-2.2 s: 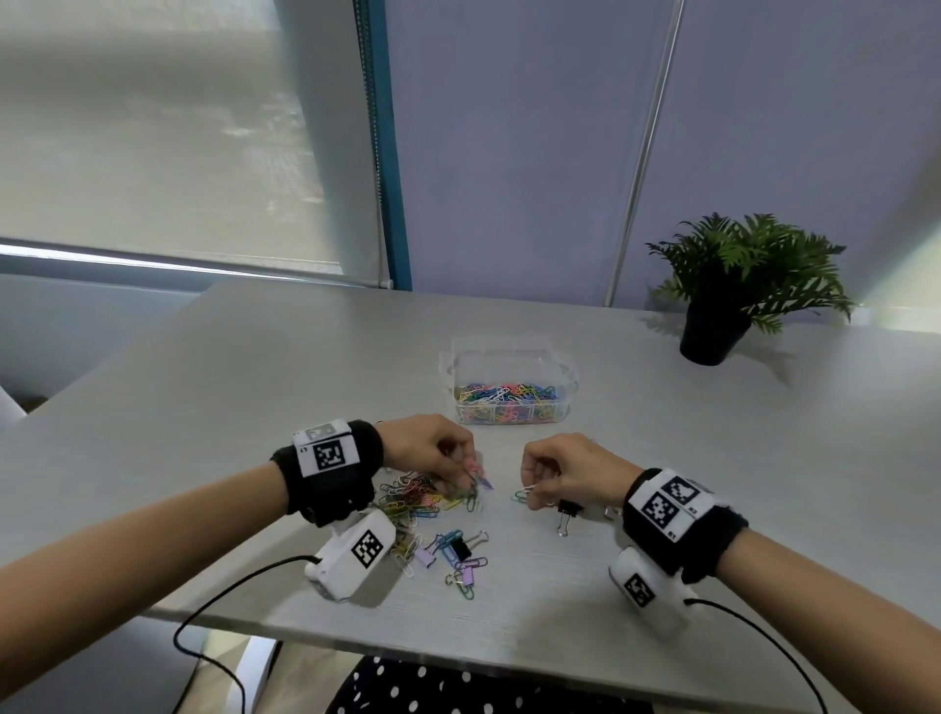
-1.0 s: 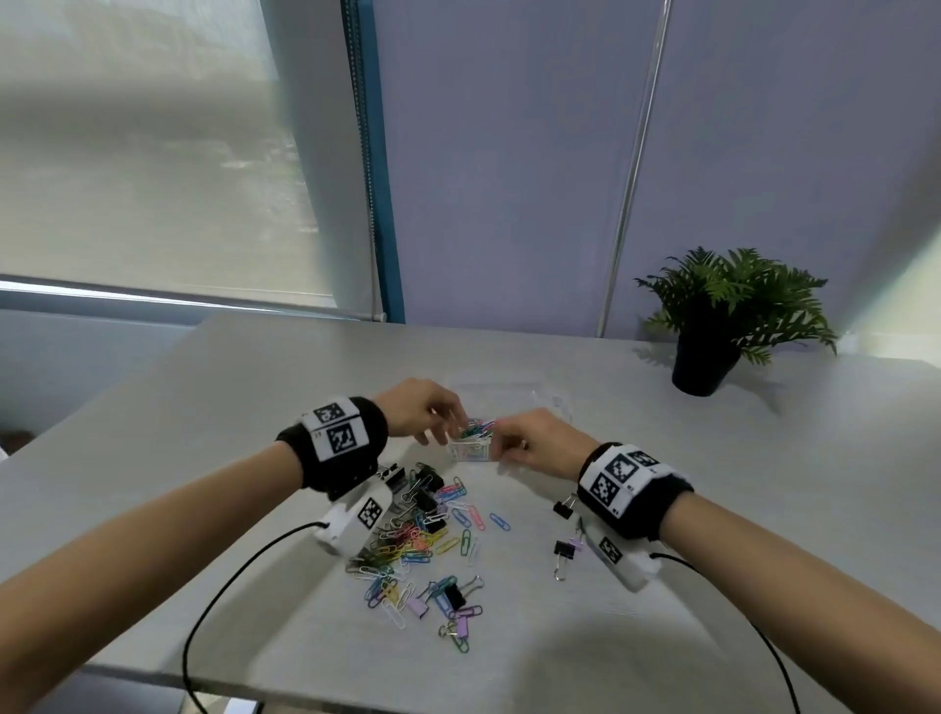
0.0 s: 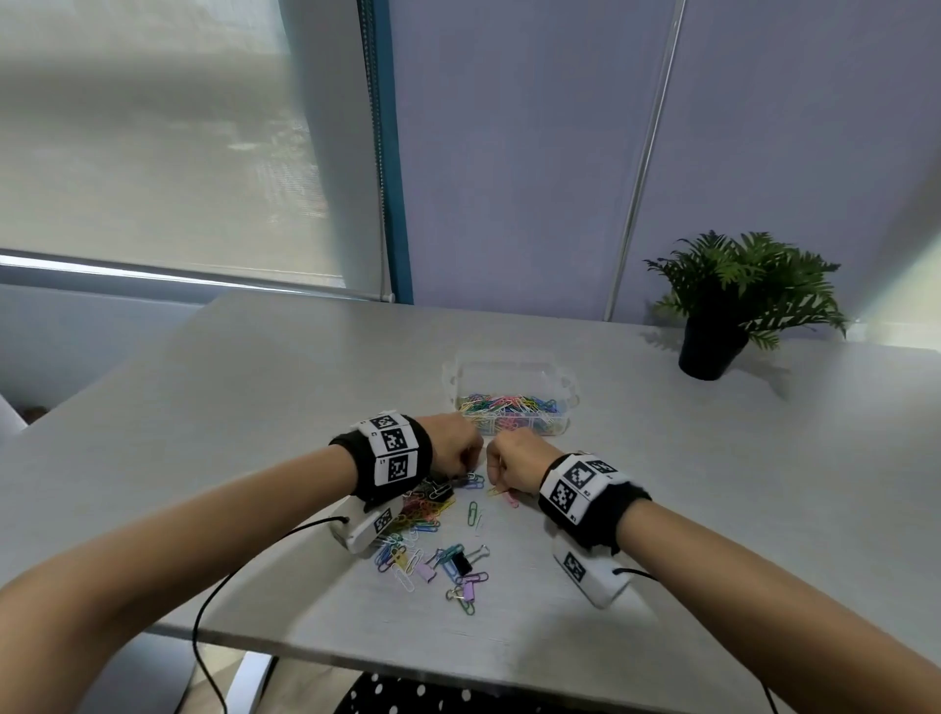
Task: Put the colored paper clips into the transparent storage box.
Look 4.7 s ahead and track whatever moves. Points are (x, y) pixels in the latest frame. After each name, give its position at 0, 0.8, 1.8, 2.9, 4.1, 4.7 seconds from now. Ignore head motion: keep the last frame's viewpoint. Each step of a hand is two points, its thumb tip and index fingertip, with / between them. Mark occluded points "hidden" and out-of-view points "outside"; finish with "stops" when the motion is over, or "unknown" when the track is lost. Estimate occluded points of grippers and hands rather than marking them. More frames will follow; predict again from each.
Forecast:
left hand: (460, 464)/(468, 462) (479, 432)/(484, 427) (491, 447)/(493, 443) (478, 509)/(481, 499) (486, 370)/(493, 373) (452, 379)/(464, 379)
right hand: (505, 468)/(496, 476) (503, 486)/(500, 485) (552, 467)/(533, 458) (530, 438)/(520, 442) (478, 513)/(472, 513) (498, 505)/(492, 510)

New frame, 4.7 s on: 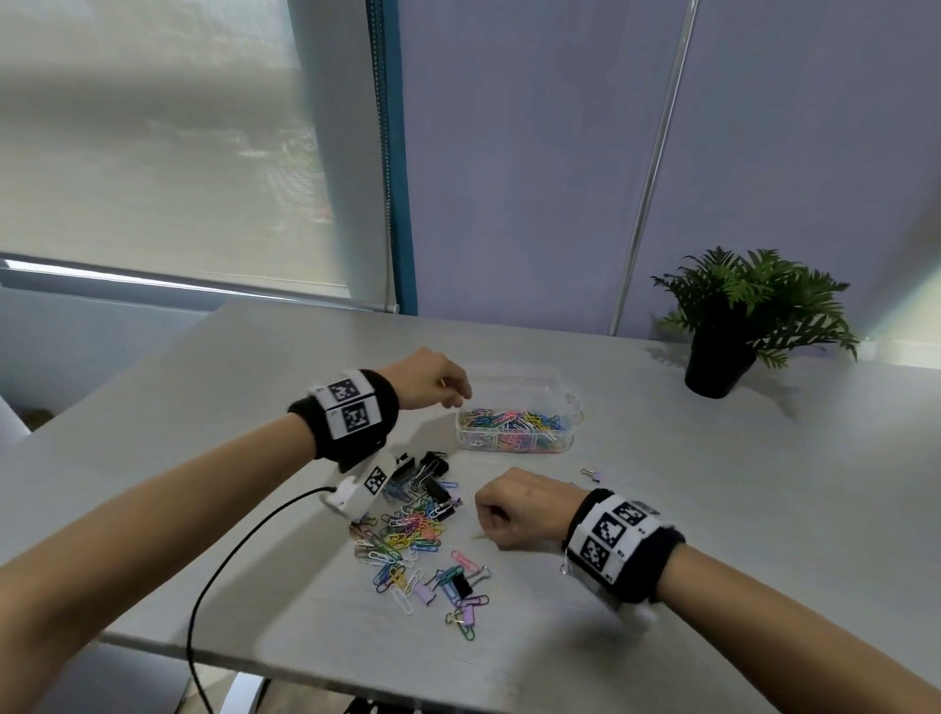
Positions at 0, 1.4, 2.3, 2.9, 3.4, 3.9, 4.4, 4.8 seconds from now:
blue paper clip: hidden hidden (551, 624) (551, 624) (551, 624) (551, 624) (536, 610) hidden
bunch of colored paper clips: hidden hidden (438, 490) (494, 405) hidden hidden hidden hidden
left hand: (455, 395)/(467, 395) (433, 520)/(456, 498) (442, 490)/(455, 480) (493, 401)/(497, 395) (479, 389)/(488, 386) (375, 515)/(393, 504) (406, 559)/(416, 525) (438, 514)/(445, 504)
right hand: (499, 525)/(494, 531) (503, 524)/(488, 499) (517, 511)/(504, 522) (561, 481)/(551, 478) (561, 410)/(552, 406) (535, 457)/(525, 450) (543, 595)/(548, 598) (476, 615)/(475, 610)

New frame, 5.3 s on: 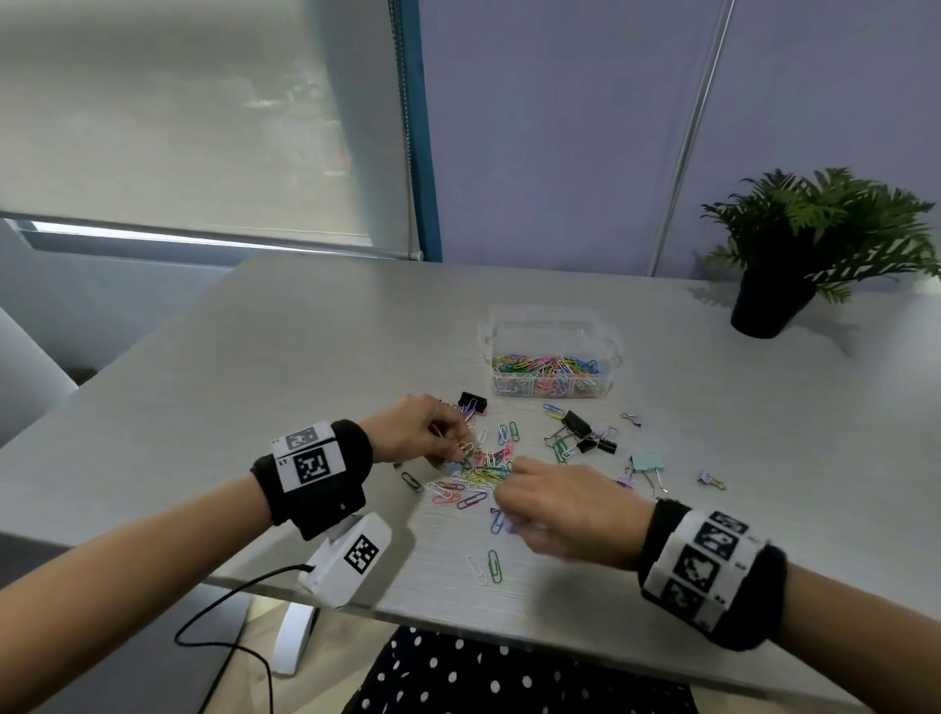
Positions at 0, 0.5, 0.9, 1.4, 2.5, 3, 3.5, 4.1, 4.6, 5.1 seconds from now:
green paper clip: (494, 565) (494, 565) (494, 565) (494, 565) (494, 565) (515, 555) (532, 534) stops
bunch of colored paper clips: (468, 448) (477, 434) (494, 410) (522, 341) hidden hidden hidden hidden hidden hidden
left hand: (461, 453)/(456, 451) (474, 438)/(472, 438) (489, 414)/(491, 411) (517, 339)/(521, 335) (495, 565)/(488, 523) (513, 553)/(523, 482) (507, 480)/(531, 472) (514, 502)/(524, 489) (499, 461)/(512, 464) (518, 330)/(522, 331)
right hand: (523, 518)/(525, 518) (543, 491)/(552, 482) (509, 468)/(500, 445) (546, 449)/(543, 442) (563, 447)/(553, 430) (556, 476)/(551, 450) (548, 484)/(548, 446) (553, 462)/(539, 451) (570, 463)/(561, 454) (583, 344)/(578, 335)

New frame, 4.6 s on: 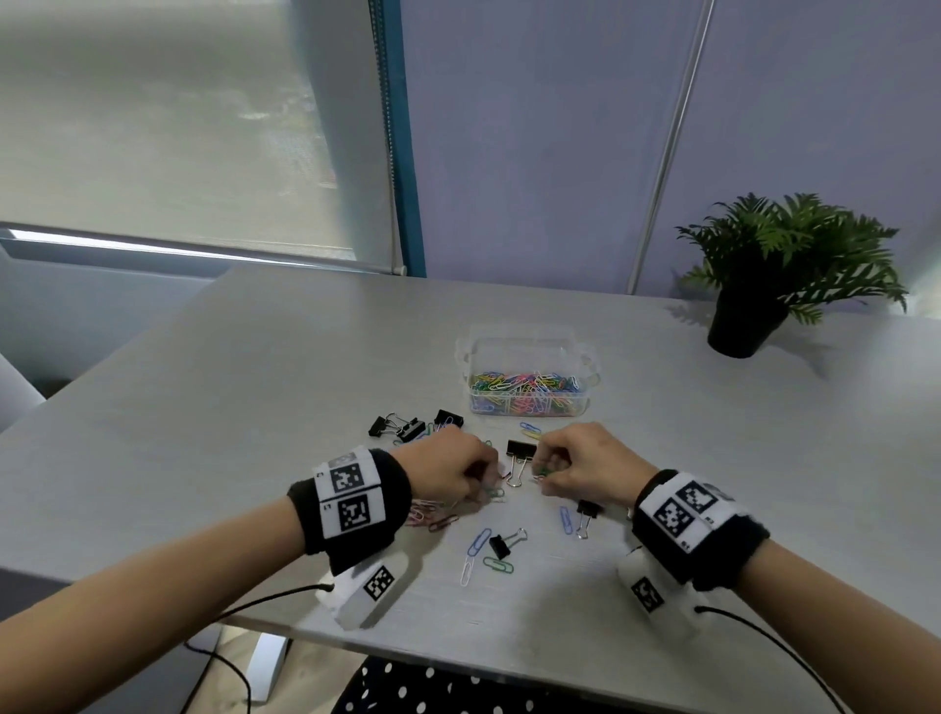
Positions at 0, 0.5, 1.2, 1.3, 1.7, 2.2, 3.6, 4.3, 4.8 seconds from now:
large black binder clip: (520, 450) (520, 450) (520, 450) (520, 450) (520, 450) (520, 450) (557, 401) (594, 436) (594, 436)
left hand: (472, 481)/(486, 485) (494, 348)/(499, 349) (464, 448)/(479, 429) (469, 446)/(485, 428) (493, 455)/(493, 445) (490, 450)/(495, 447) (470, 363)/(486, 365) (437, 484)/(439, 482) (456, 517)/(449, 485)
right hand: (544, 483)/(535, 474) (559, 363)/(555, 354) (531, 421)/(523, 421) (531, 418)/(523, 425) (547, 431)/(534, 437) (576, 420)/(572, 416) (547, 421)/(539, 411) (528, 464)/(528, 466) (566, 519)/(568, 499)

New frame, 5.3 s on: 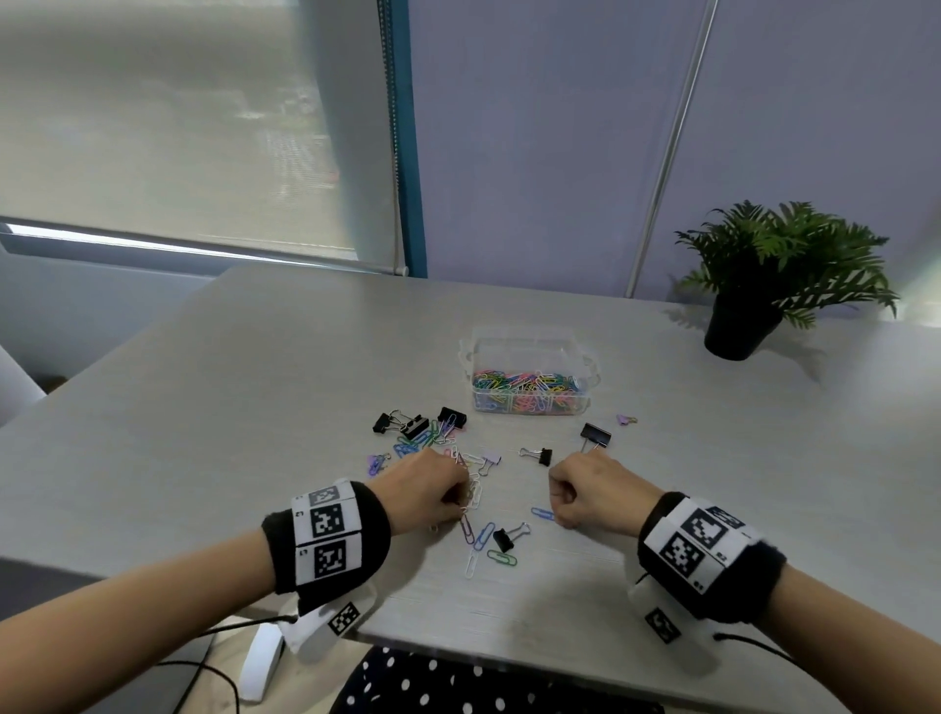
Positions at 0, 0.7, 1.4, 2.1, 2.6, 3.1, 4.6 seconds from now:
left hand: (466, 502)/(459, 495) (499, 351)/(502, 352) (427, 529)/(457, 507) (442, 503)/(450, 516) (430, 515)/(436, 503) (422, 504)/(436, 510) (518, 371)/(520, 364)
right hand: (567, 505)/(563, 512) (570, 363)/(564, 364) (493, 551)/(473, 517) (492, 542)/(491, 533) (478, 555)/(470, 547) (481, 543)/(469, 538) (589, 477)/(591, 465)

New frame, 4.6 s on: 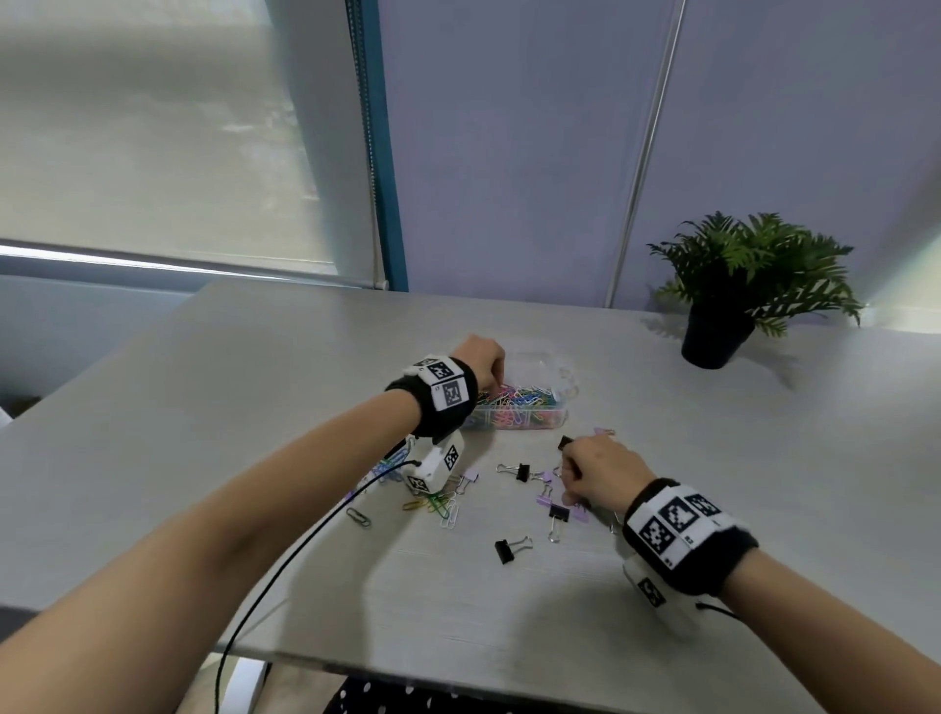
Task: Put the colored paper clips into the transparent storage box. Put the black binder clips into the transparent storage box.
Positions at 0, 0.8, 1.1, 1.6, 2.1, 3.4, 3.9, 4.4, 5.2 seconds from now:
left hand: (495, 386)/(497, 378) (432, 460)/(439, 457) (423, 514)/(425, 477) (417, 501)/(418, 492) (416, 500)/(424, 498) (448, 545)/(418, 485) (429, 508)/(430, 493) (427, 501)/(430, 493) (422, 499)/(416, 490)
right hand: (567, 492)/(568, 480) (511, 492)/(496, 493) (455, 511)/(442, 486) (458, 496)/(451, 499) (472, 509)/(465, 506) (446, 519)/(436, 465) (454, 497)/(451, 480) (454, 497)/(453, 490) (456, 494)/(449, 493)

